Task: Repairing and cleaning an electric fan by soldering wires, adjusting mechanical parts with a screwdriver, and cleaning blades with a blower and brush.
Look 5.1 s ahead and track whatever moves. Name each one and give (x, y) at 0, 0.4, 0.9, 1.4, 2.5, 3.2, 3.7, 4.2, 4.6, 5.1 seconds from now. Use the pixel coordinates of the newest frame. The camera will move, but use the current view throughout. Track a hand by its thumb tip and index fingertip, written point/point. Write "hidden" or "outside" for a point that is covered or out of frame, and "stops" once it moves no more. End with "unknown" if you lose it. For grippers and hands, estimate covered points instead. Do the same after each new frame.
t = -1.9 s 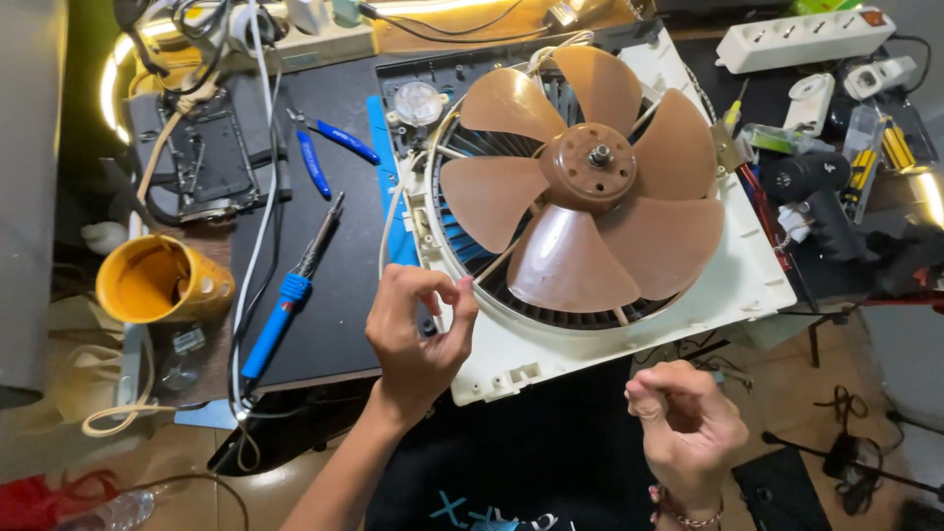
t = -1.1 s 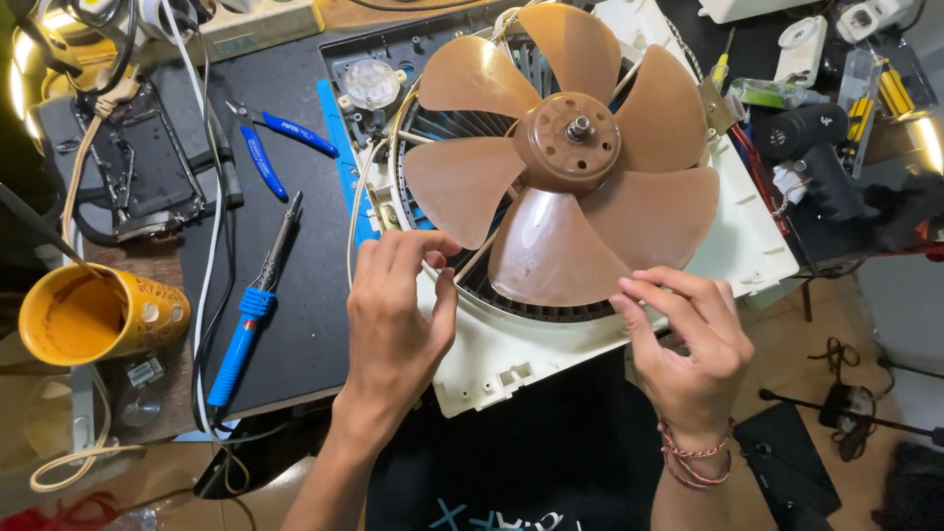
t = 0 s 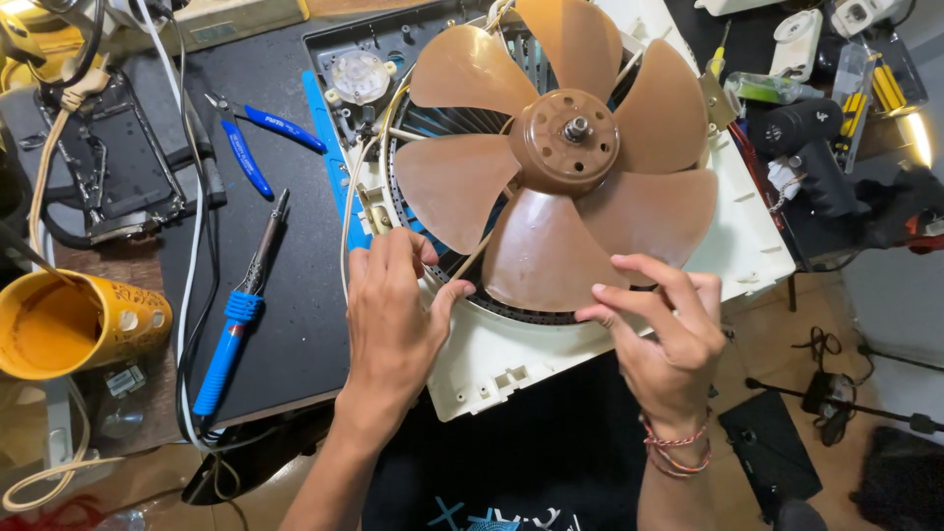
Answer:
left hand: (471, 288)/(430, 264) (471, 285)/(426, 269) (466, 288)/(427, 272) (465, 287)/(426, 272) (470, 283)/(430, 273) (466, 285)/(431, 282) (461, 285)/(428, 284) stops
right hand: (581, 304)/(597, 292) (583, 302)/(591, 296) (592, 300)/(607, 298) (589, 295)/(601, 299) (582, 296)/(598, 298) (608, 286)/(630, 296) (614, 277)/(652, 259) (642, 257)/(662, 251) (602, 296)/(614, 277) (652, 269)/(687, 240)

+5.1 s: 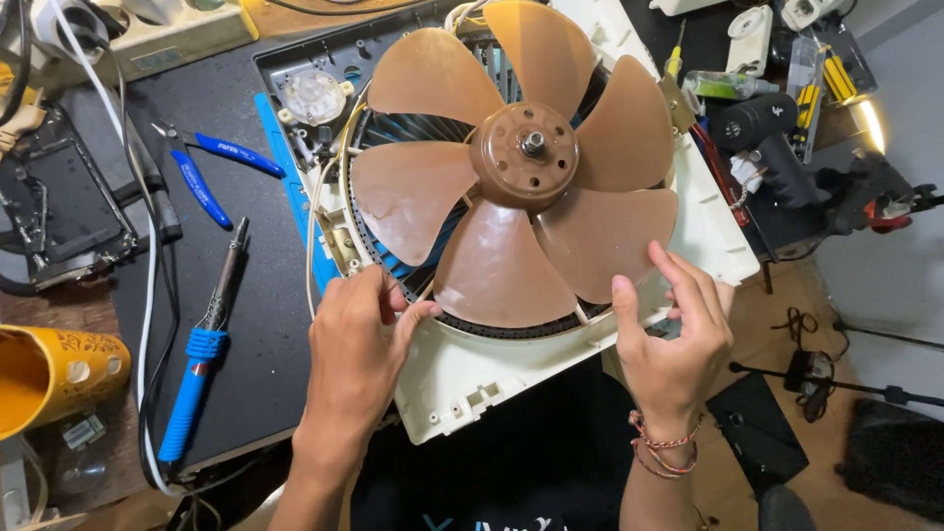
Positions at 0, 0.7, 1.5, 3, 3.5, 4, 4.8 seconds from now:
right hand: (618, 278)/(651, 248) (607, 287)/(657, 247) (611, 267)/(660, 233) (617, 267)/(638, 252) (615, 269)/(626, 265) (616, 270)/(630, 265) (526, 295)/(526, 294)

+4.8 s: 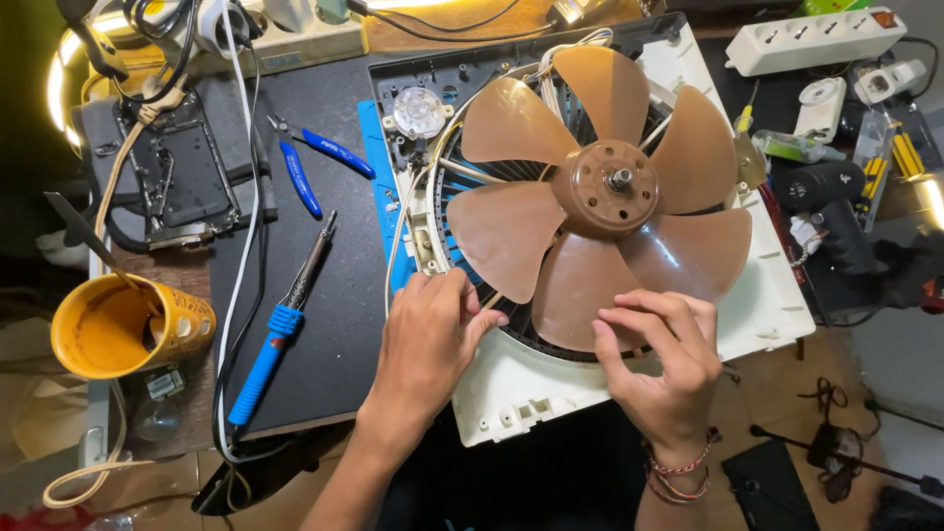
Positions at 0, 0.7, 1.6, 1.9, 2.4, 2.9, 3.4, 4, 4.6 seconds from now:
black handheld air blower with lanyard: (829, 202) (829, 202) (829, 202) (829, 202) (829, 202) (825, 207) outside (889, 320) (932, 324)
left hand: (504, 319)/(466, 314) (499, 314)/(463, 313) (594, 330)/(575, 364) (676, 348)/(663, 383) (747, 351)/(735, 388) (689, 343)/(652, 378) (721, 358)/(702, 390) (705, 366)/(683, 388) (709, 361)/(686, 389)
right hand: (602, 314)/(604, 312) (600, 311)/(603, 321) (663, 336)/(674, 333) (760, 358)/(772, 357) (936, 267)/outside (865, 227)/(894, 213) outside outside outside

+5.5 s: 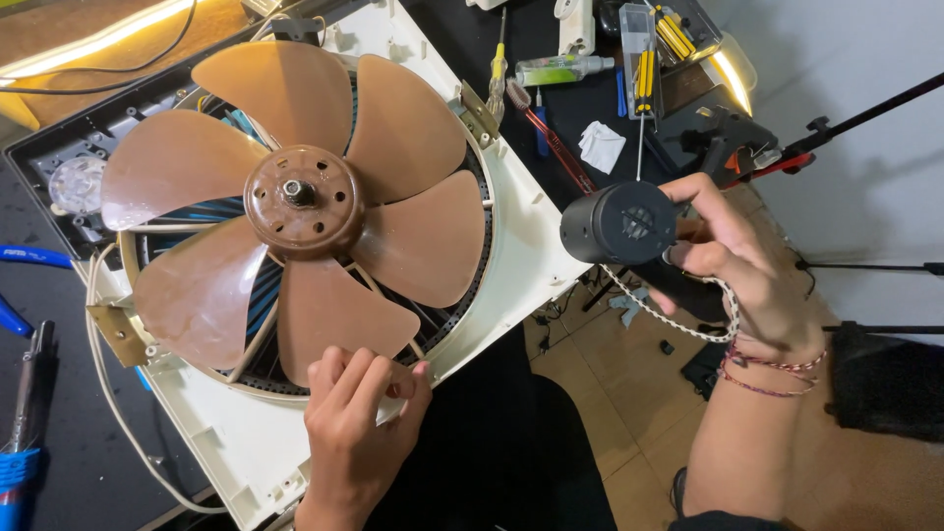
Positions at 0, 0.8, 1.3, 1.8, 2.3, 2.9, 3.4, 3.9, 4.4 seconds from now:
black handheld air blower with lanyard: (637, 240) (590, 176) (593, 268) (515, 399) (309, 469) (323, 418) (382, 380) (141, 325) (79, 328)
left hand: (419, 359)/(389, 404) (414, 357)/(394, 406) (407, 368)/(370, 415) (250, 413)/(233, 441) outside/(111, 437) outside/(53, 436) outside outside outside
right hand: (683, 256)/(647, 218) (619, 199)/(590, 155) (634, 278)/(592, 255) (524, 405)/(482, 354) (283, 516)/(273, 425) (294, 481)/(279, 386) (354, 450)/(312, 359) (83, 377)/(68, 311) outside/(8, 323)

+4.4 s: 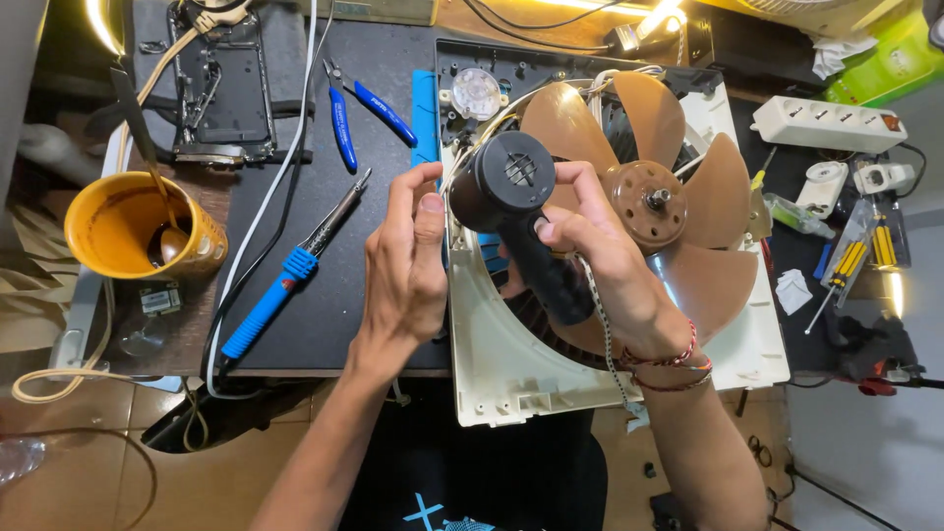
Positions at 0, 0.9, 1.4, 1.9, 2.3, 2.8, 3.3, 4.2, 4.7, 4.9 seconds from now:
black handheld air blower with lanyard: (516, 211) (788, 243) (842, 280) (746, 263) (746, 280) (836, 215) (821, 223) (895, 262) (872, 228) (899, 207)
left hand: (431, 200)/(442, 172) (532, 252)/(531, 217) (592, 289)/(593, 256) (598, 297)/(603, 266) (585, 290)/(591, 260) (599, 296)/(602, 266) (630, 301)/(633, 275) (820, 327)/(813, 300) (847, 299)/(870, 227) (826, 281)/(849, 209)
right hand: (545, 226)/(534, 189) (842, 276)/(800, 199) (923, 319)/(829, 249) (779, 303)/(767, 236) (782, 321)/(783, 267) (874, 252)/(793, 205) (873, 268)/(833, 194) (917, 284)/(917, 253) (902, 243)/(887, 217) (920, 228)/(910, 198)

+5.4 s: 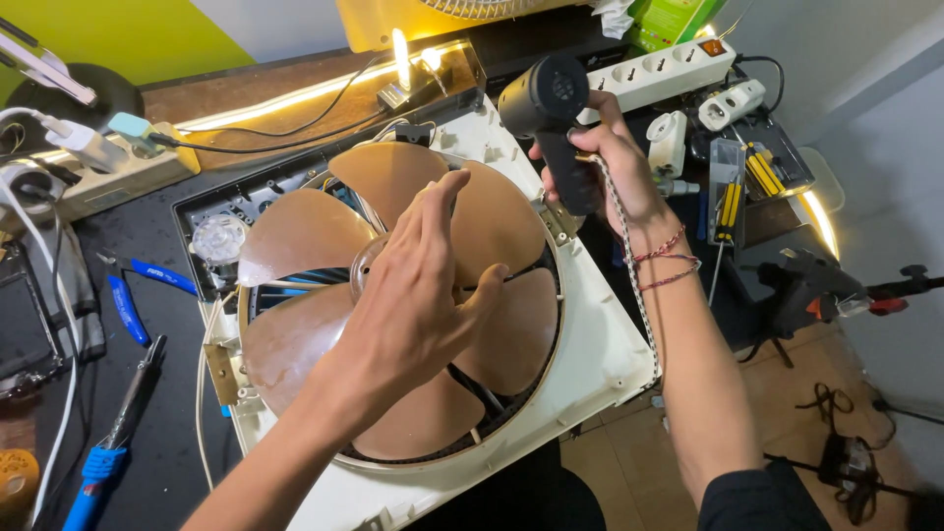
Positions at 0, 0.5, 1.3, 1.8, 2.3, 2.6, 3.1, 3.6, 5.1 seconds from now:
black handheld air blower with lanyard: (552, 122) (623, 216) (141, 425) (85, 332) (81, 312) (112, 298) (216, 232) (306, 201) (661, 261)
left hand: (503, 269)/(462, 177) (400, 320)/(352, 229) (75, 486)/(6, 423) (58, 448)/(30, 393) (47, 448)/(21, 396) (51, 453)/(24, 398) (79, 454)/(40, 400) (162, 449)/(131, 409) (530, 522)/(549, 477)
right hand: (571, 138)/(567, 113) (650, 229)/(634, 192) (130, 479)/(152, 357) (93, 361)/(115, 308) (102, 335)/(115, 306) (124, 326)/(137, 274) (227, 260)/(228, 231) (321, 228)/(326, 209) (657, 287)/(679, 258)

